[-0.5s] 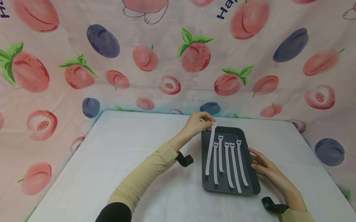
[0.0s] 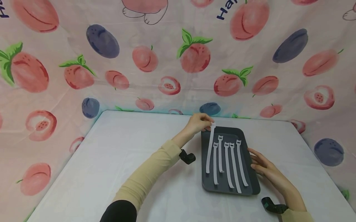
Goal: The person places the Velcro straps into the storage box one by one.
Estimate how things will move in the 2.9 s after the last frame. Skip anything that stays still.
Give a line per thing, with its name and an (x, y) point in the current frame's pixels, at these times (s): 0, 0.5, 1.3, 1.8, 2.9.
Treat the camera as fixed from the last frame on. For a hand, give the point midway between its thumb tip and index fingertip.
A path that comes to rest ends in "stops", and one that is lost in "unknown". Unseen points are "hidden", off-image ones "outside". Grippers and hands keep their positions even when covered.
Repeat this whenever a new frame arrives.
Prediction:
white Velcro strap: (210, 147) (208, 149) (208, 154) stops
left hand: (214, 122) (212, 125) (210, 132) (208, 134) (207, 133)

